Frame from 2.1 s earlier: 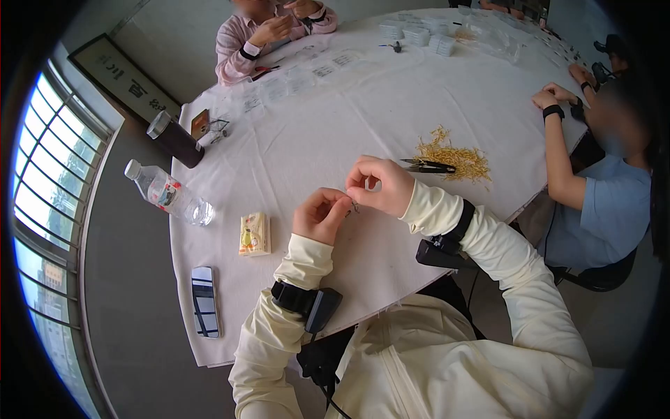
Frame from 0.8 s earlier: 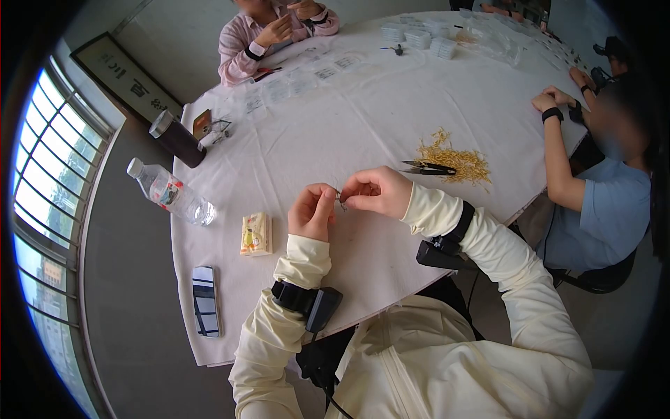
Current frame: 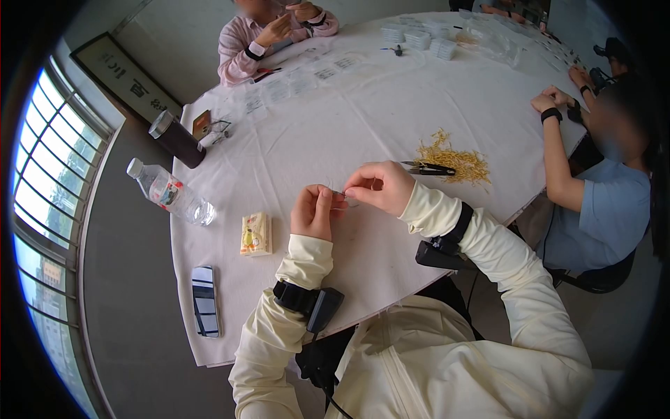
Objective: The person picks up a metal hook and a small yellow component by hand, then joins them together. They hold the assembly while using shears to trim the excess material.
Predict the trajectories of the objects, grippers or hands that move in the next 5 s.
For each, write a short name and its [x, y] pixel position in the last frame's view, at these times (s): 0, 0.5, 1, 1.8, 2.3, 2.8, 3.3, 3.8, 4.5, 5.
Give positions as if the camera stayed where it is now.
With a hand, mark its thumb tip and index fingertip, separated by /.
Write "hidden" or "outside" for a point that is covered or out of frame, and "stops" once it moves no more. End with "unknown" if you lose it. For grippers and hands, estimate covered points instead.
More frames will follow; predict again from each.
yellow tissue pack: [256, 234] [256, 234] [256, 234] [220, 244] [213, 242] stops
left hand: [326, 188]/[332, 193] [328, 190]/[334, 193] [327, 189]/[334, 194] [236, 208]/[243, 210] [233, 205]/[241, 206] [322, 182]/[331, 186] [322, 192]/[334, 191] [324, 190]/[337, 191] [326, 190]/[330, 195] [323, 190]/[331, 191]
right hand: [351, 192]/[349, 191] [351, 192]/[351, 189] [352, 192]/[351, 187] [350, 193]/[351, 189] [351, 196]/[351, 192] [355, 183]/[352, 180] [350, 209]/[349, 190] [351, 195]/[353, 188] [352, 191]/[353, 186] [352, 189]/[346, 186]

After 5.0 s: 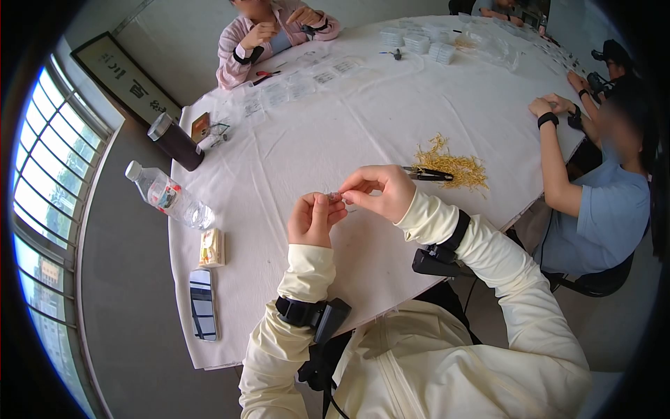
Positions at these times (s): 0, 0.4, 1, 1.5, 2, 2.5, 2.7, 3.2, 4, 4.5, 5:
left hand: [320, 195]/[328, 196] [323, 196]/[332, 198] [325, 197]/[333, 198] [327, 197]/[335, 198] [331, 199]/[336, 201] [328, 200]/[333, 204] [328, 199]/[333, 204] [333, 200]/[336, 202] stops
right hand: [350, 195]/[343, 192] [348, 204]/[343, 195] [351, 198]/[351, 195] [348, 197]/[342, 195] [347, 198]/[344, 196] [346, 205]/[346, 206] [347, 202]/[347, 203] [349, 199]/[347, 198] [351, 197]/[346, 195] [351, 194]/[347, 191] [350, 198]/[350, 198]

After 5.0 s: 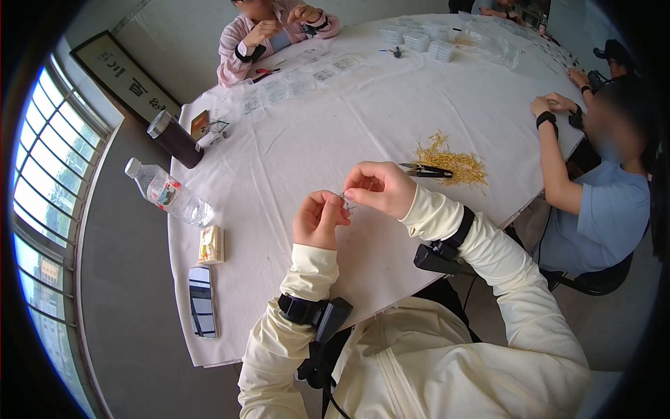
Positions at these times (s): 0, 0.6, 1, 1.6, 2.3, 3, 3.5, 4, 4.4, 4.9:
right hand: [349, 194]/[350, 194] [348, 190]/[346, 197] [349, 195]/[345, 195] [350, 189]/[349, 189] [354, 182]/[353, 185] [357, 173]/[356, 178] [355, 178]/[356, 180] [351, 201]/[346, 199] [351, 194]/[350, 194] [354, 200]/[355, 194]

